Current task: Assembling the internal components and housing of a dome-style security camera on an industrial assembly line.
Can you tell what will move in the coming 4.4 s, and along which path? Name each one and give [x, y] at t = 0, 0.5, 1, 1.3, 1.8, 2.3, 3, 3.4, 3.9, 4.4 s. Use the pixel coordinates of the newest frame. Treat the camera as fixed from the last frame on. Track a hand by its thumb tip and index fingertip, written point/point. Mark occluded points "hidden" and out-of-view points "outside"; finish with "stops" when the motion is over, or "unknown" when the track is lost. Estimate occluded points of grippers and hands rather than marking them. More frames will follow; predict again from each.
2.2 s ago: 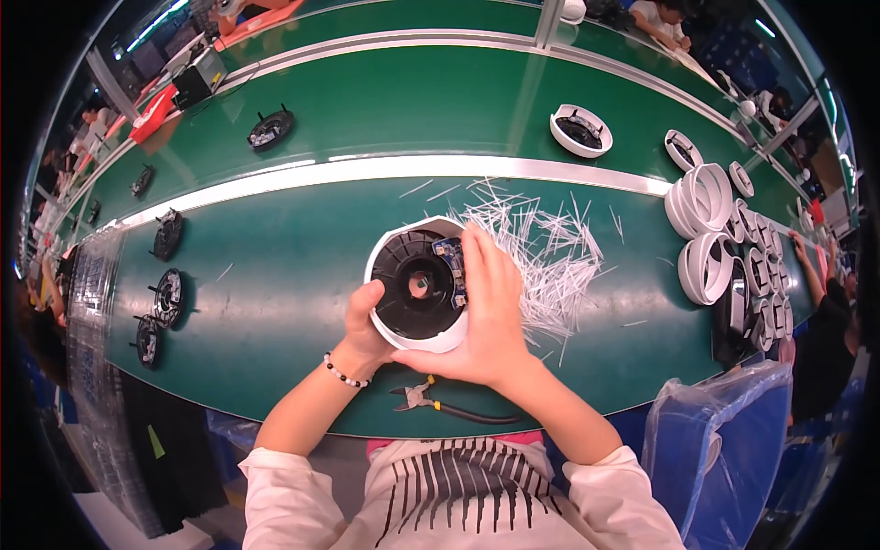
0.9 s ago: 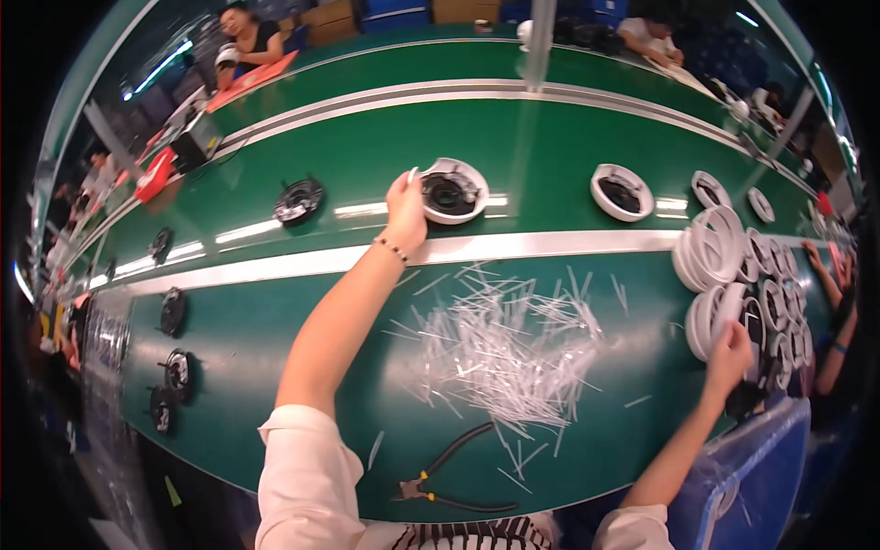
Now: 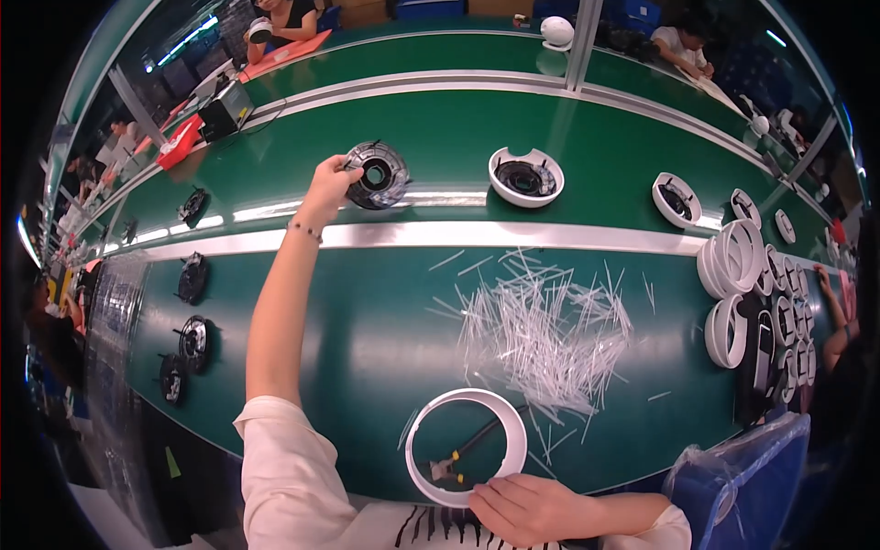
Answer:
white housing ring: [466, 447] [454, 442] [486, 341] [468, 365] [449, 390] [448, 395] [487, 218] [421, 173] [356, 212] [356, 212]
black disc with circuit board: [374, 175] [387, 378] [438, 371] [452, 393] [445, 395] [447, 392] [526, 232] [431, 176] [354, 214] [354, 214]
white housing ring: [727, 330] [727, 330] [727, 330] [727, 330] [727, 330] [727, 330] [727, 330] [726, 323] [745, 292] [489, 423]
black disc with circuit board: [195, 342] [195, 342] [195, 342] [195, 342] [195, 342] [195, 342] [195, 342] [195, 342] [195, 342] [225, 325]
left hand: [360, 168]/[359, 162] [366, 287]/[364, 272] [446, 358]/[418, 297] [393, 347]/[459, 329] [400, 325]/[462, 321] [397, 355]/[456, 334] [396, 186]/[414, 186] [351, 162]/[361, 162] [185, 303]/[182, 293] [216, 314]/[205, 296]
right hand: [492, 506]/[487, 499] [462, 491]/[433, 412] [460, 390]/[533, 292] [441, 413]/[523, 305] [422, 436]/[491, 327] [425, 435]/[471, 329] [660, 310]/[704, 281] [704, 327]/[707, 331] [728, 319]/[732, 310] [480, 473]/[480, 465]

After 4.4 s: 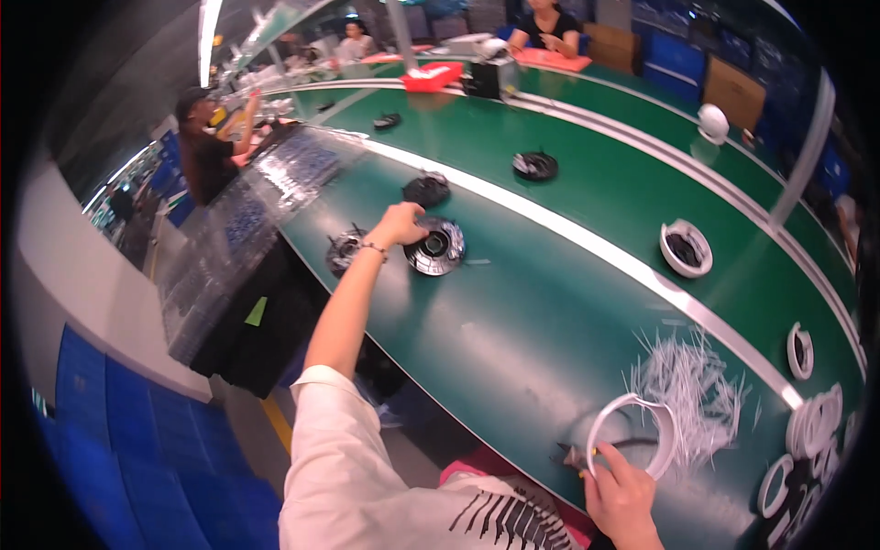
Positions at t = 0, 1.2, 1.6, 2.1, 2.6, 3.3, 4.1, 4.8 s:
white housing ring: [631, 439] [680, 394] [672, 391] [681, 395] [670, 401] [713, 299] [757, 287] [757, 287]
black disc with circuit board: [435, 245] [678, 389] [671, 388] [686, 391] [674, 401] [714, 303] [757, 287] [757, 287]
white housing ring: [775, 485] [775, 485] [775, 485] [775, 485] [775, 485] [775, 485] [795, 466] [589, 445]
black disc with circuit board: [535, 165] [535, 165] [535, 165] [535, 165] [535, 165] [535, 165] [617, 215] [610, 292]
left hand: [422, 232]/[419, 211] [626, 348]/[660, 351] [629, 323]/[662, 355] [631, 336]/[669, 352] [613, 329]/[657, 369] [653, 239]/[664, 244] [634, 202]/[634, 182] [610, 292]/[608, 271]
right hand: [593, 479]/[599, 471] [618, 431]/[701, 357] [604, 429]/[695, 360] [606, 425]/[702, 366] [606, 442]/[683, 365] [770, 427]/[795, 424] [781, 475]/[783, 477] [556, 496]/[565, 470]

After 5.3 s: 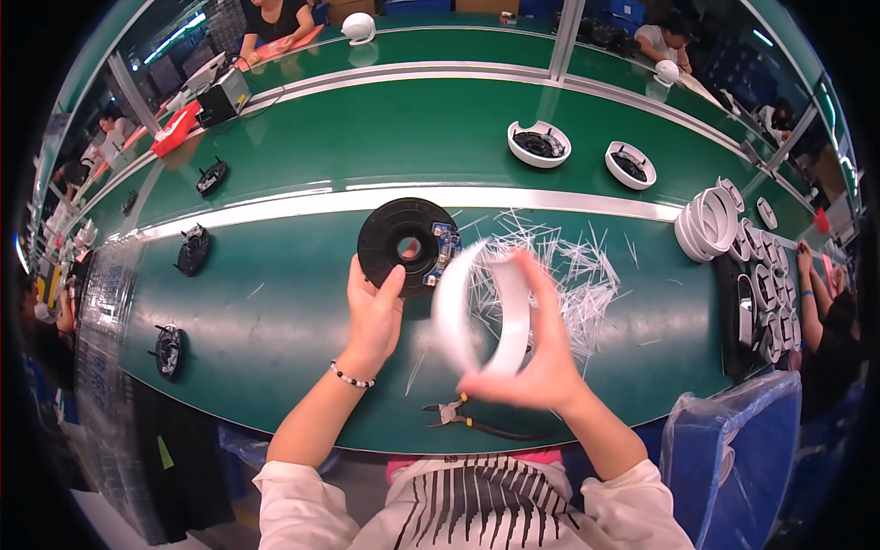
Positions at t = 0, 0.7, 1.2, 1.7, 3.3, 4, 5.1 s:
white housing ring: [483, 313] [455, 301] [444, 321] [439, 323] [473, 143] stops
black disc with circuit board: [408, 247] [442, 305] [446, 316] [441, 320] [473, 143] stops
white housing ring: [715, 219] [715, 219] [715, 219] [715, 219] [717, 162] [468, 381] [489, 294]
black disc with circuit board: [168, 351] [168, 351] [168, 351] [168, 351] [177, 352] [281, 263] [468, 300]
left hand: [400, 266]/[389, 239] [394, 257]/[452, 262] [365, 269]/[457, 270] [409, 287]/[454, 277] [154, 339]/[141, 324] [261, 260]/[256, 240] [418, 258]/[480, 261]
right hand: [466, 384]/[527, 256] [444, 358]/[506, 237] [436, 368]/[481, 255] [433, 365]/[477, 258] [722, 178]/[722, 158] [460, 430]/[435, 363] [459, 356]/[534, 239]

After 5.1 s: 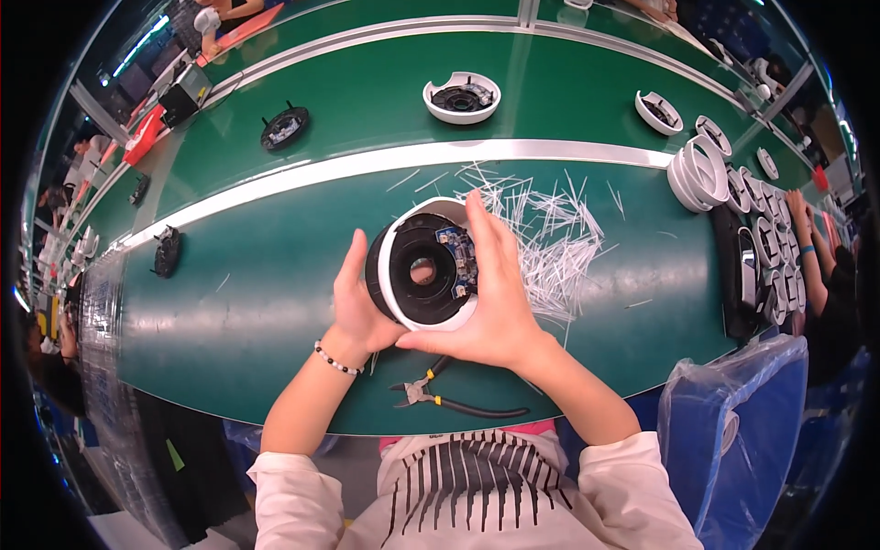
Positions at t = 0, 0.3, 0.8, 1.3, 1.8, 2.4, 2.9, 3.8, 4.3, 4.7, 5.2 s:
white housing ring: [432, 264] [428, 281] [421, 288] [418, 285] [418, 273] [438, 276] [458, 276] [301, 123] [338, 99] stops
black disc with circuit board: [422, 269] [425, 282] [418, 285] [416, 285] [416, 274] [438, 271] [458, 275] [299, 125] [337, 100] stops
white housing ring: [703, 170] [703, 170] [703, 170] [703, 170] [703, 170] [703, 170] [703, 170] [704, 170] [731, 94] [507, 238] [439, 357]
black disc with circuit board: [285, 128] [285, 128] [285, 128] [285, 128] [285, 128] [285, 128] [285, 128] [285, 128] [449, 84] [419, 104] [340, 237]
left hand: [359, 230]/[431, 224] [379, 238]/[437, 231] [347, 239]/[435, 236] [370, 237]/[433, 233] [366, 243]/[432, 233] [398, 267]/[436, 214] [390, 237]/[423, 226] [266, 133]/[283, 134] [425, 87]/[397, 68] [389, 115]/[388, 107] [327, 231]/[328, 216]
right hand: [412, 334]/[483, 194] [415, 351]/[469, 212] [422, 364]/[459, 217] [420, 358]/[465, 212] [404, 333]/[474, 214] [403, 335]/[485, 218] [493, 227]/[473, 248] [679, 168]/[693, 163] [721, 133]/[726, 123] [529, 328]/[524, 314] [419, 408]/[404, 345]

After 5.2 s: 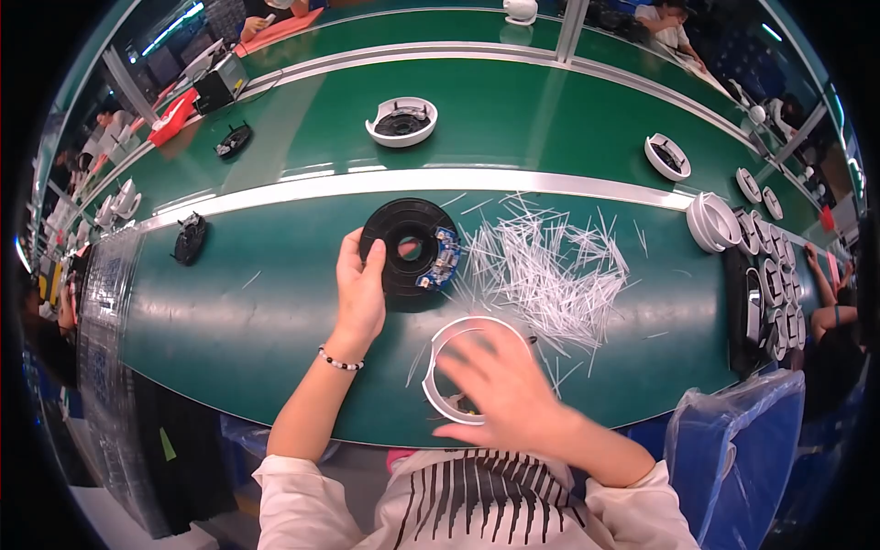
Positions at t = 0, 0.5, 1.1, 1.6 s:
white housing ring: [478, 370] [478, 370] [494, 268] [474, 284]
black disc with circuit board: [408, 247] [412, 247] [455, 269] [453, 291]
left hand: [377, 240]/[376, 226] [395, 253]/[383, 225] [454, 312]/[448, 252] [391, 250]/[457, 251]
right hand: [454, 420]/[450, 358] [479, 420]/[458, 322] [483, 297]/[540, 221] [457, 333]/[513, 228]

